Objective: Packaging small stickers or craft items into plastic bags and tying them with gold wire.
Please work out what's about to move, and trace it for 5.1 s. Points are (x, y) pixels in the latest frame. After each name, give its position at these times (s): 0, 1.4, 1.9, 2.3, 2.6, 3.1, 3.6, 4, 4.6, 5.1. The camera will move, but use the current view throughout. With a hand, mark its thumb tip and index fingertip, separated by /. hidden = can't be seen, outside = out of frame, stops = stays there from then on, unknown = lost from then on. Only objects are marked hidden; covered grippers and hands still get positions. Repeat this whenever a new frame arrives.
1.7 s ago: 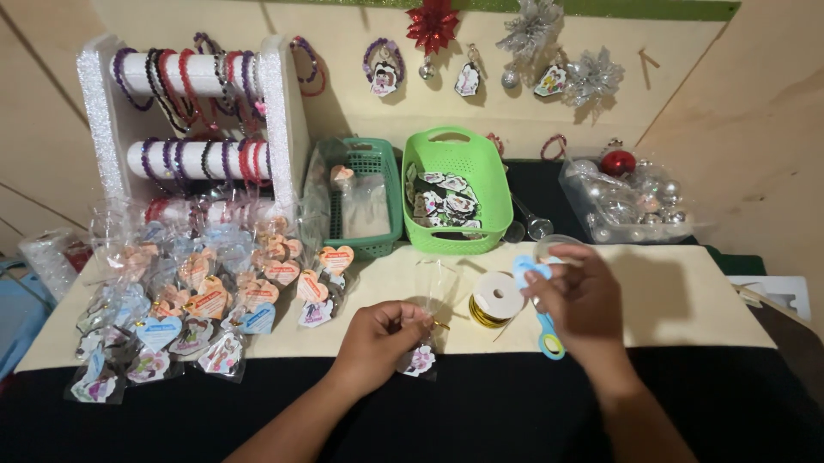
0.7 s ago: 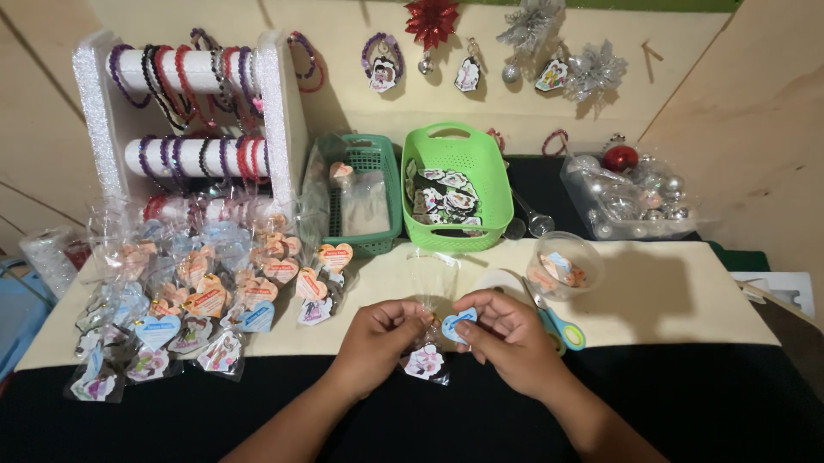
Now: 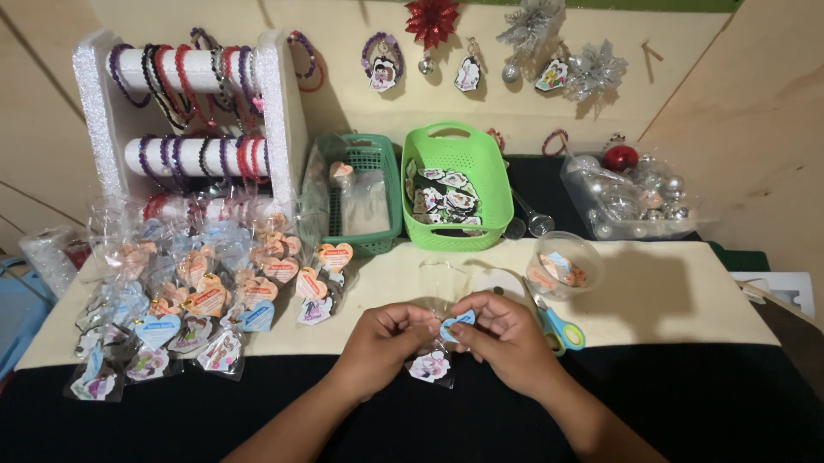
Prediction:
clear bag with purple picture charm and gold tie: (433, 347) (451, 377) (445, 359) (435, 340) (414, 344) (299, 310) (305, 300) (316, 301) stops
blue heart-shaped tag: (457, 325) (462, 345) (457, 328) (456, 323) (441, 324) (320, 291) (318, 280) hidden hidden hidden
left hand: (431, 327)/(441, 325) (441, 368)/(445, 366) (436, 346)/(441, 344) (430, 331)/(434, 324) (415, 325)/(419, 319) (298, 291)/(289, 290) (297, 279)/(287, 276) (316, 251)/(304, 239) (369, 198)/(369, 198) (368, 206)/(356, 190)
right hand: (458, 329)/(455, 315) (460, 369)/(456, 332) (456, 345)/(462, 323) (461, 323)/(465, 316) (464, 323)/(465, 308) (478, 310)/(475, 302) (477, 310)/(473, 302) (476, 311)/(476, 299) (485, 313)/(490, 298) (484, 313)/(488, 300)

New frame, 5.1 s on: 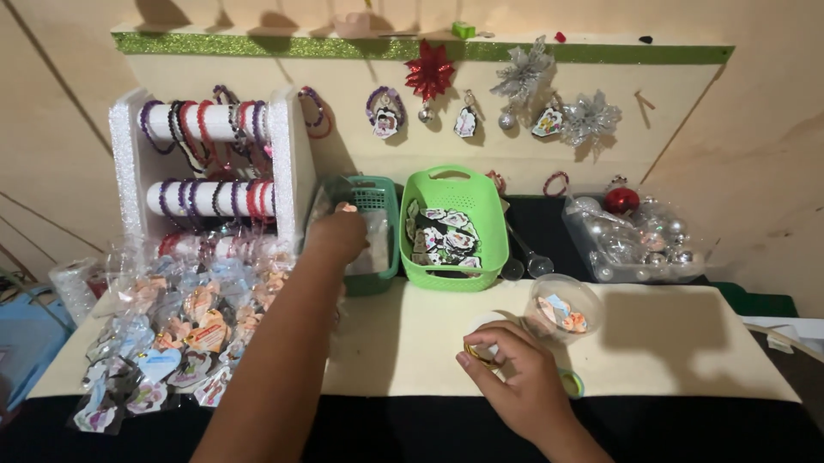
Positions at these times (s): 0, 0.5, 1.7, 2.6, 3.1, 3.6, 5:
clear plastic bag: hidden (387, 221) (427, 389) (430, 374) (432, 366) (421, 367) (420, 370)
left hand: (365, 247)/(355, 231) (380, 256)/(389, 213) (422, 362)/(425, 361) (431, 375)/(437, 371) (408, 339)/(419, 337) (404, 336)/(412, 338) (411, 345)/(419, 350)
right hand: (464, 359)/(469, 345) (474, 346)/(473, 334) (445, 371)/(452, 329) (453, 366)/(478, 303) (437, 383)/(444, 331) (444, 369)/(453, 324) (454, 247)/(454, 221)

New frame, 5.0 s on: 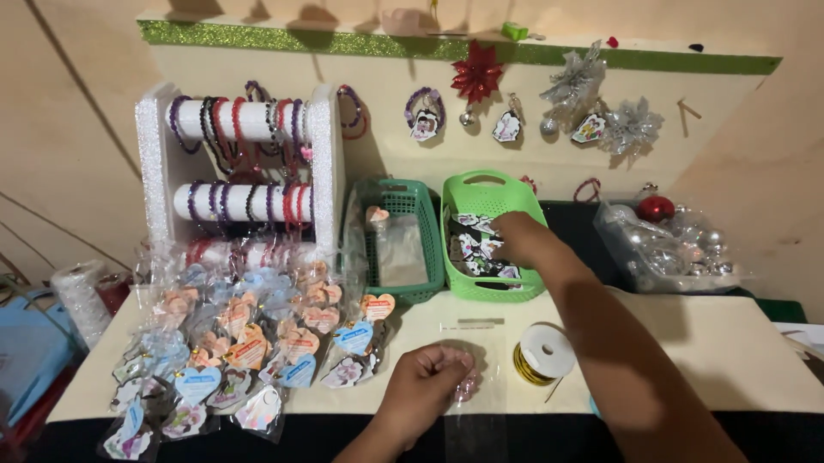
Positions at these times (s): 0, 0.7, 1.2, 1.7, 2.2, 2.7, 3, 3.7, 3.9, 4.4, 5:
clear plastic bag: (475, 388) (477, 393) (479, 412) (476, 416) (478, 419) (477, 416) (477, 418) (483, 413) stops
white picture charm with orange and purple print: hidden (497, 230) (546, 348) (538, 345) (523, 355) (507, 375) (508, 376) (506, 372) (506, 372) (505, 372) (496, 384)
left hand: (466, 361)/(473, 367) (468, 363)/(473, 368) (478, 370)/(483, 370) (487, 382)/(487, 381) (489, 387)/(490, 381) (484, 384)/(489, 381) (486, 383)/(490, 382) (488, 381)/(491, 378) (487, 380)/(490, 375) (490, 381)/(494, 378) (491, 384)/(500, 376)
right hand: (493, 256)/(492, 228) (501, 228)/(508, 224) (559, 348)/(553, 335) (561, 350)/(557, 333) (548, 362)/(547, 350) (534, 376)/(526, 359) (542, 369)/(544, 356) (542, 366)/(528, 355) (547, 371)/(535, 352) (541, 376)/(543, 355) (523, 385)/(517, 366)

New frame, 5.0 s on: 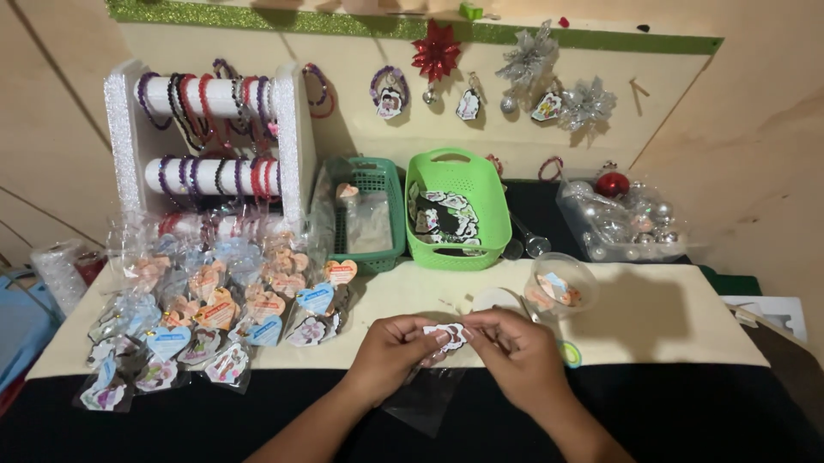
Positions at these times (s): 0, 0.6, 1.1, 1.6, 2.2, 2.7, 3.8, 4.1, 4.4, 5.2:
clear plastic bag: (435, 367) (445, 369) (444, 370) (452, 362) (449, 350) (446, 357) (456, 351) (449, 350) (461, 324) (486, 315)
white picture charm with orange and purple print: (445, 338) (446, 336) (445, 345) (455, 340) (454, 339) (447, 347) (459, 348) (444, 355) (456, 328) (467, 318)
right hand: (468, 337)/(464, 321) (484, 326)/(472, 306) (463, 347)/(462, 325) (471, 336)/(472, 327) (468, 344)/(487, 279) (461, 348)/(458, 337) (476, 341)/(475, 334) (463, 354)/(459, 338) (479, 328)/(479, 313) (492, 314)/(491, 307)

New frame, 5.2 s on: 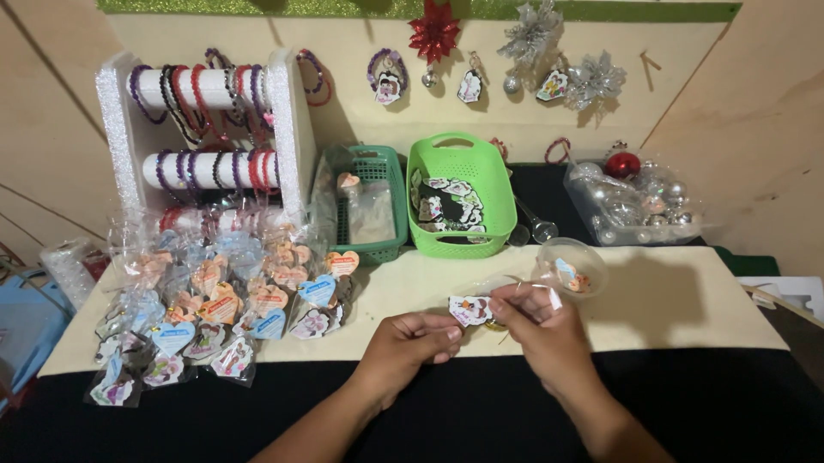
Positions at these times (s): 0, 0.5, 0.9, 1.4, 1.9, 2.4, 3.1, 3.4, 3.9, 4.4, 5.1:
clear plastic bag: (489, 306) (486, 311) (481, 321) (481, 294) (481, 324) (488, 323) (498, 303) (502, 301) (495, 314) (463, 311) (471, 299)
white picture charm with orange and purple print: (470, 310) (454, 319) (442, 321) (441, 304) (438, 322) (447, 323) (454, 319) (450, 317) (459, 343) (443, 325) (457, 333)
left hand: (454, 336)/(460, 329) (452, 332)/(454, 337) (451, 330)/(457, 330) (440, 315)/(446, 321) (451, 330)/(455, 328) (455, 328)/(460, 325) (456, 331)/(464, 324) (454, 331)/(455, 328) (468, 355)/(466, 336) (438, 315)/(441, 313) (449, 326)/(451, 322)
right hand: (496, 305)/(495, 298) (480, 326)/(476, 316) (471, 335)/(467, 331) (503, 302)/(496, 296) (469, 332)/(466, 325) (483, 329)/(480, 323) (482, 321)/(478, 316) (485, 322)/(483, 317) (489, 321)/(485, 317) (487, 321)/(469, 311) (483, 320)/(478, 315)

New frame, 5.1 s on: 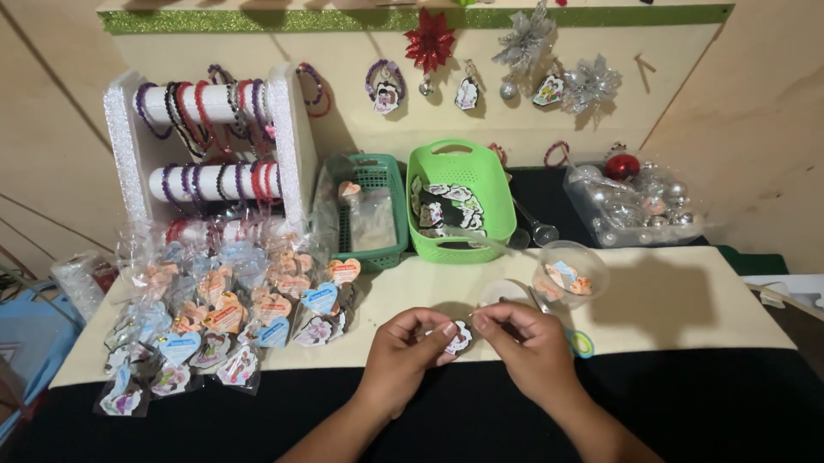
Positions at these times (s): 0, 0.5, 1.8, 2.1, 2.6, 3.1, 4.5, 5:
clear plastic bag: (469, 302) (469, 308) (475, 316) (476, 317) (463, 333) (456, 331) stops
white picture charm with orange and purple print: (455, 337) (459, 344) (449, 355) (455, 360) (451, 372) (452, 374) (451, 360) (450, 367)
right hand: (481, 323)/(476, 318) (486, 319)/(477, 312) (471, 339)/(469, 336) (479, 332)/(477, 323) (474, 336)/(474, 330) (470, 334)/(468, 332) (467, 337)/(463, 330) (465, 339)/(461, 328)

